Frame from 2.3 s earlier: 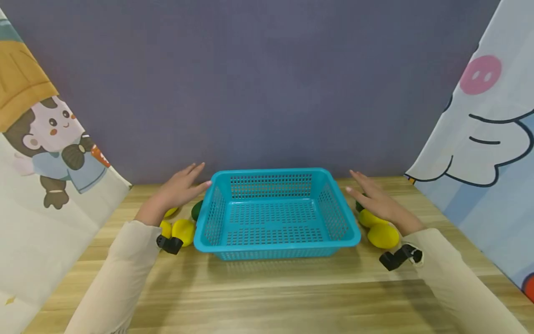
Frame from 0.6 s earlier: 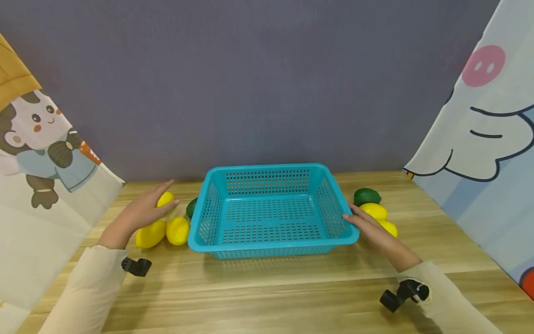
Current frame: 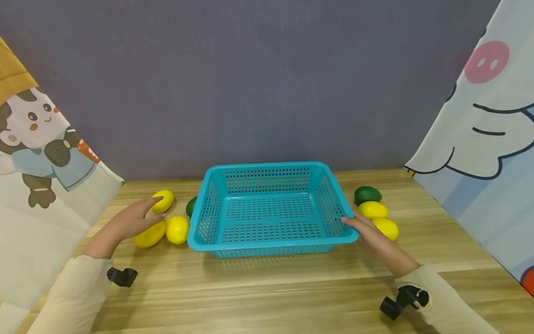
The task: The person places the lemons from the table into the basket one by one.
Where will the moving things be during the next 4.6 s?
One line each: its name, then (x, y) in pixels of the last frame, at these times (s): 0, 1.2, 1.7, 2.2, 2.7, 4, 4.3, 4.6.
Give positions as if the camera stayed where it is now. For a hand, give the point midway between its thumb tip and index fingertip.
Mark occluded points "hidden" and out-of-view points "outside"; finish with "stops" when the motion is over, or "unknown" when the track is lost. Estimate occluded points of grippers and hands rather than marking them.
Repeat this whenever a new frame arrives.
yellow lemon: (150, 233) (154, 230) (154, 230) (154, 229) (155, 229) (156, 220) (156, 217) (157, 214)
left hand: (163, 208) (162, 230) (161, 230) (163, 229) (162, 229) (160, 222) (162, 218) (162, 214)

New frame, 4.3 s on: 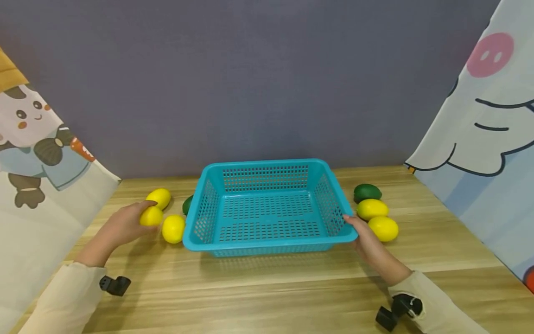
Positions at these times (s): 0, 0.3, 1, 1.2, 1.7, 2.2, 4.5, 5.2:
yellow lemon: (150, 217) (151, 214) (156, 202) (158, 198) (164, 190) (174, 182) (228, 173) (239, 176)
left hand: (157, 218) (157, 214) (165, 201) (166, 198) (172, 188) (182, 180) (238, 171) (249, 175)

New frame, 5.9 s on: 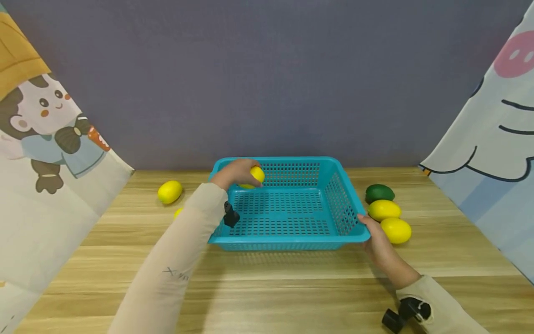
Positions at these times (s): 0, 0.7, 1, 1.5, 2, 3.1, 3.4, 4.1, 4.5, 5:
yellow lemon: (254, 177) (257, 190) (256, 193) (257, 195) (255, 198) stops
left hand: (263, 178) (268, 191) (267, 193) (269, 196) (268, 199) (265, 181) (261, 176) (244, 168) (227, 168) (210, 168)

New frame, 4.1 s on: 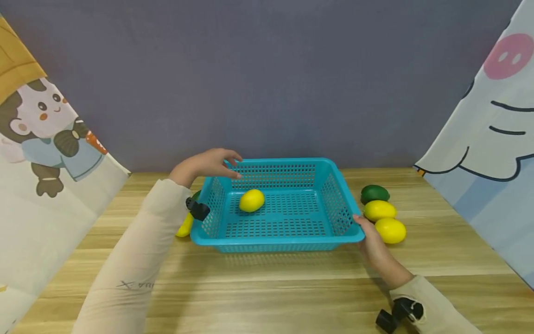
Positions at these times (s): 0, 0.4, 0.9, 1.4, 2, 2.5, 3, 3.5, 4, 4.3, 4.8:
left hand: (243, 169) (226, 170) (209, 170) (194, 180) (186, 199) (187, 210) (190, 219) stops

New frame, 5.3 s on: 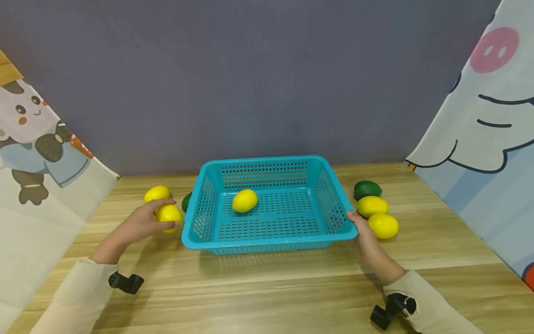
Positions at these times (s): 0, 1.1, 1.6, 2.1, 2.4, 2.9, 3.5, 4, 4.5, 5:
yellow lemon: (169, 218) (162, 204) (170, 197) (188, 193) (199, 194) (219, 199) (231, 208) (236, 213) (234, 217) (233, 224)
left hand: (176, 214) (170, 200) (177, 193) (195, 190) (206, 190) (228, 196) (240, 206) (247, 213) (244, 217) (243, 225)

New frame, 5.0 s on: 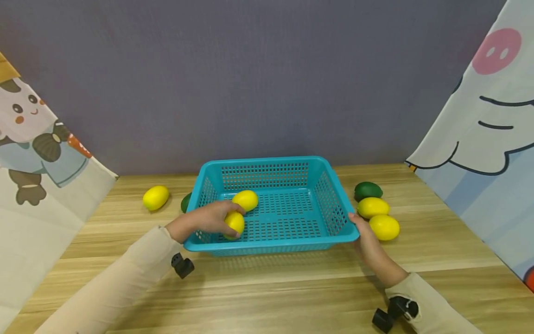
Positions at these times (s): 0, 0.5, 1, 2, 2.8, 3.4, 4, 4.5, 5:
left hand: (243, 226) (241, 233) (240, 234) (235, 218) (200, 191) (176, 185) (166, 183) (164, 182) (163, 186)

